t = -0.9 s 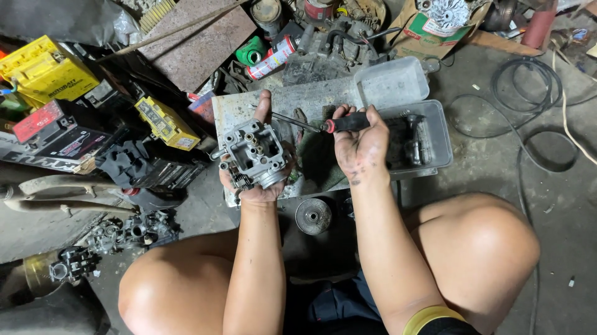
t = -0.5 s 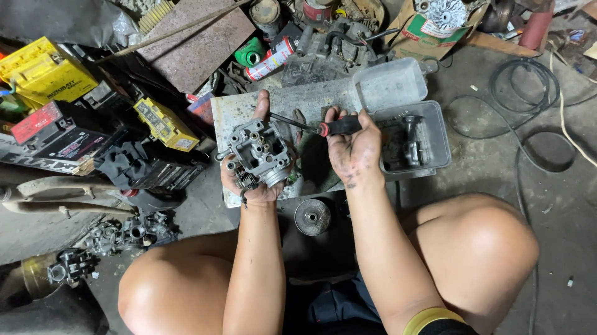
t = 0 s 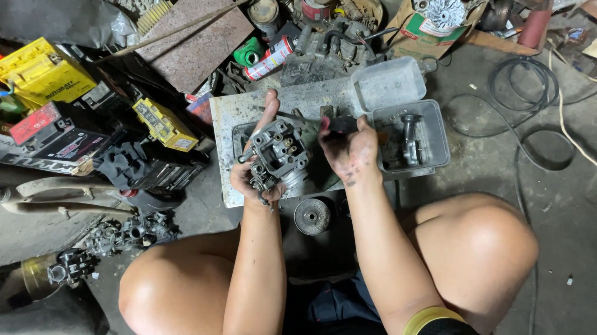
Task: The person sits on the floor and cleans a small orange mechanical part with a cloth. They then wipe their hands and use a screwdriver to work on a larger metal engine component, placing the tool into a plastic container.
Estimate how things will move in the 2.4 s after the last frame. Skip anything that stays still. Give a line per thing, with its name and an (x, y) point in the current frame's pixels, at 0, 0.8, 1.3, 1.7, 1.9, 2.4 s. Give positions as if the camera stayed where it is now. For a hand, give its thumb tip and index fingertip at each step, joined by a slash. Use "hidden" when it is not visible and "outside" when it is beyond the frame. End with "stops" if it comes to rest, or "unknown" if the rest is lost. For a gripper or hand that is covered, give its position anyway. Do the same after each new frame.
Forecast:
silver metal carburetor: (278, 156) (293, 154) (292, 156) (302, 162) (310, 161) (296, 160)
screwdriver with black and red handle: (320, 124) (321, 113) (323, 114) (323, 115) (330, 113) (405, 101)
left hand: (261, 170)/(271, 99) (270, 157)/(282, 96) (267, 159)/(278, 101) (283, 162)/(300, 102) (294, 165)/(312, 106) (268, 160)/(296, 118)
right hand: (368, 114)/(347, 118) (376, 98)/(355, 101) (352, 99)/(351, 112) (346, 102)/(347, 99) (347, 105)/(342, 102) (399, 94)/(395, 90)

